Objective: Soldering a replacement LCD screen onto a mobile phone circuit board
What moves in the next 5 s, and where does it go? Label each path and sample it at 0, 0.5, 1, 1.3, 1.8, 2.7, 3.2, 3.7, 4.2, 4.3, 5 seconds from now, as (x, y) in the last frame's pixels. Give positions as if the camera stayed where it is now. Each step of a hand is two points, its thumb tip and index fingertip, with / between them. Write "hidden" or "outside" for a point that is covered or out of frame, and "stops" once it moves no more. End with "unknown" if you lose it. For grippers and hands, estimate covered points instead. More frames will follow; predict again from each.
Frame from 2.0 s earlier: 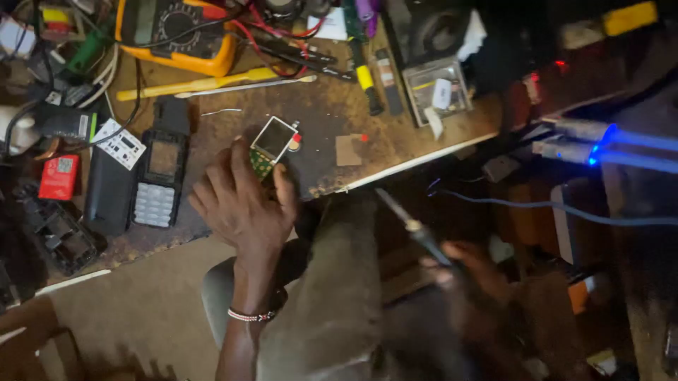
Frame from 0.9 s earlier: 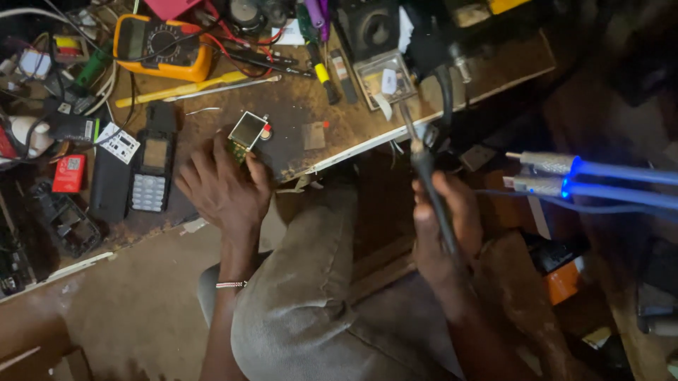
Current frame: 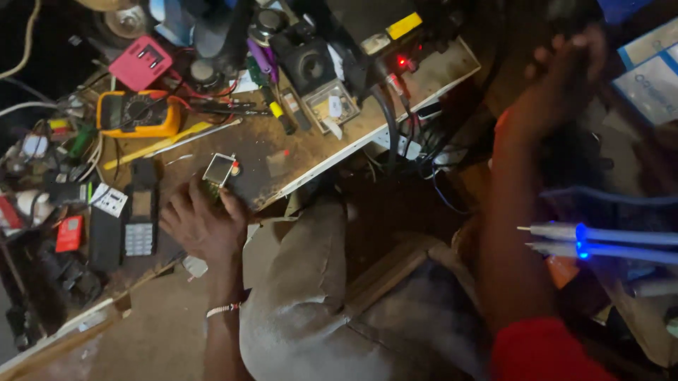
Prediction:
green phone circuit board with LCD screen: (215, 181) (216, 180) (217, 179) (211, 180) (213, 186) (204, 295) (199, 302) (188, 298) (189, 292) (201, 290) (227, 277)
black phone battery with green stripe: (68, 193) (68, 193) (68, 193) (68, 193) (68, 193) (68, 193) (68, 193) (61, 195) (86, 206) (92, 209) (167, 240)
left hand: (222, 188)/(198, 173) (225, 189)/(198, 174) (224, 189)/(199, 173) (220, 187)/(194, 171) (221, 204)/(199, 188) (219, 304)/(197, 295) (210, 313)/(184, 297) (200, 313)/(176, 296) (191, 311)/(190, 294) (205, 307)/(205, 290) (207, 280)/(243, 259)
right hand: (578, 47)/(578, 40) (589, 4)/(574, 6) outside (547, 27)/(542, 13) (247, 242)/(221, 214) (101, 223)/(111, 218) (120, 181)/(100, 181) (83, 190)/(65, 177) (92, 173)/(76, 173) (94, 164)/(79, 169) (162, 249)/(146, 222)

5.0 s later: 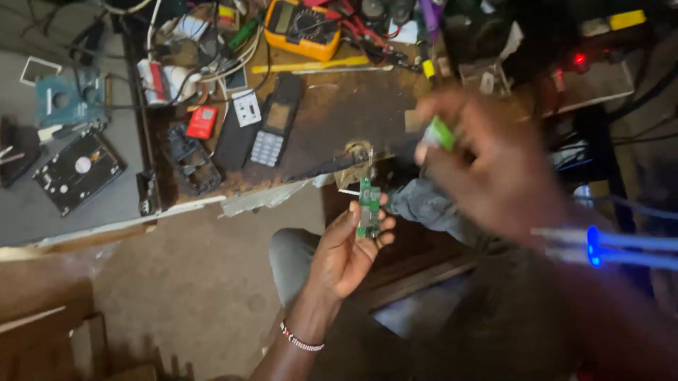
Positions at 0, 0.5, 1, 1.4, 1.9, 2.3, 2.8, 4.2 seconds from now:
green phone circuit board with LCD screen: (369, 210) (357, 224) (357, 226) (343, 224) (342, 223) (338, 221) (337, 221) (357, 233)
black phone battery with green stripe: (435, 140) (374, 198) (370, 212) (375, 230) (376, 226) (392, 221) hidden (369, 216)
left hand: (355, 206)/(385, 198) (344, 227)/(362, 224) (343, 228)/(373, 216) (326, 224)/(352, 209) (325, 221)/(352, 208) (321, 223)/(354, 210) (319, 223)/(351, 209) (340, 224)/(374, 214)
right hand: (420, 148)/(416, 116) (389, 188)/(364, 168) (376, 201)/(355, 195) (384, 226)/(367, 241) (384, 227)/(371, 239) (361, 227)/(350, 229) (368, 202)/(363, 213) (374, 204)/(350, 198)

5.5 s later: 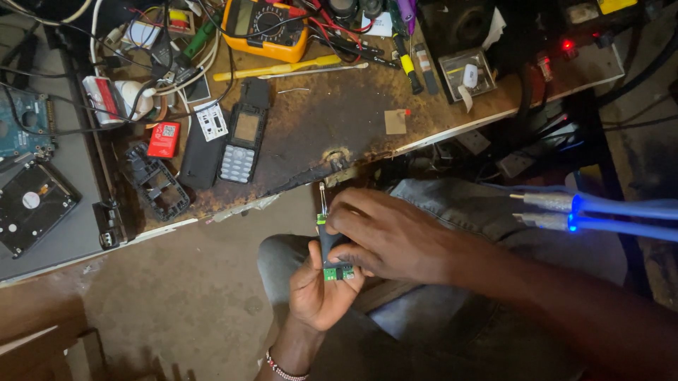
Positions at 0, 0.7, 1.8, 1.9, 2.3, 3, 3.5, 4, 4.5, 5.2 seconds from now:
green phone circuit board with LCD screen: (333, 254) (333, 251) (327, 246) (327, 246) (330, 244) (332, 240) (358, 167) (470, 69) (464, 67) (474, 63)
black phone battery with green stripe: (333, 242) (332, 241) (327, 234) (326, 234) (331, 232) (332, 228) (364, 159) hidden hidden hidden
left hand: (315, 243)/(340, 241) (316, 240)/(339, 227) (312, 237)/(331, 219) (312, 238)/(332, 223) (313, 237)/(337, 223) (313, 235)/(338, 222) (328, 243)/(352, 257) (378, 147)/(385, 123) (386, 77)/(395, 51) (365, 76)/(366, 58)
right hand: (328, 255)/(334, 234) (330, 256)/(336, 236) (330, 283)/(339, 245) (331, 282)/(338, 246) (331, 276)/(338, 238) (342, 268)/(345, 241) (382, 184)/(390, 168) (522, 66)/(510, 71) (521, 62)/(504, 69) (531, 62)/(521, 68)

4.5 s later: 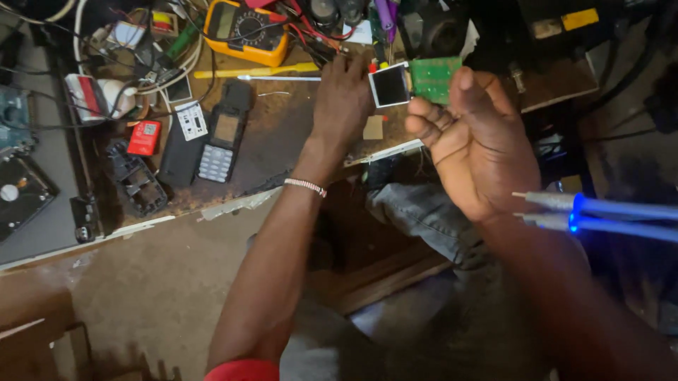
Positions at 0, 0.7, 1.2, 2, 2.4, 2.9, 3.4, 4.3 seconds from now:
green phone circuit board with LCD screen: (421, 81) (427, 78) (429, 84) (311, 181) (295, 196) (288, 205) (288, 206) (293, 209)
black phone battery with green stripe: hidden hidden hidden (315, 156) (300, 175) (291, 186) (293, 187) (296, 190)
black tweezers: hidden hidden (324, 144) (283, 236) (264, 233) stops
left hand: (366, 86)/(375, 61) (346, 84)/(348, 66) (314, 155)/(326, 146) (271, 269)/(264, 231) (254, 260)/(249, 236) (256, 248)/(247, 234) (263, 246)/(247, 234) (258, 252)/(245, 233)
right hand: (467, 79)/(460, 85) (475, 80)/(472, 84) (469, 88)/(464, 93) (363, 187)/(354, 163) (341, 207)/(339, 180) (334, 218)/(333, 194) (333, 223)/(333, 195) (335, 231)/(337, 197)

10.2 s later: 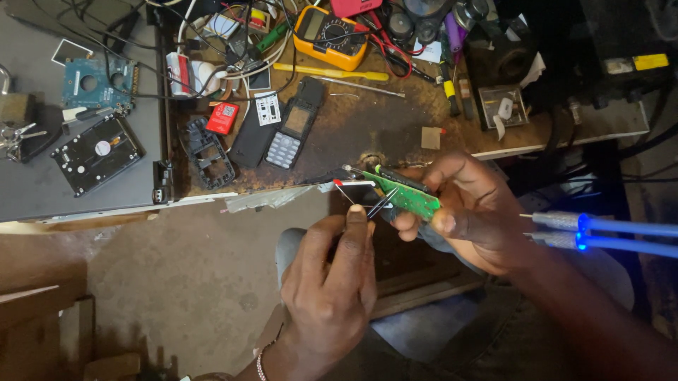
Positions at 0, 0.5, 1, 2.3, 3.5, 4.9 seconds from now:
green phone circuit board with LCD screen: (395, 194) (396, 195) (392, 192) (416, 176) (388, 202) (387, 204)
black phone battery with green stripe: (403, 179) (403, 180) (402, 178) (431, 152) (413, 176) (403, 177)
black tweezers: (375, 210) (377, 211) (374, 207) (298, 205) (228, 297) (217, 303)
left hand: (370, 229)/(360, 209) (371, 227)/(362, 210) (365, 227)/(361, 210) (337, 213)/(345, 197) (296, 257)/(287, 244) (276, 255)/(267, 217)
right hand: (437, 220)/(429, 191) (437, 223)/(431, 193) (432, 220)/(428, 192) (479, 193)/(456, 161) (472, 249)/(446, 187) (471, 248)/(436, 192)

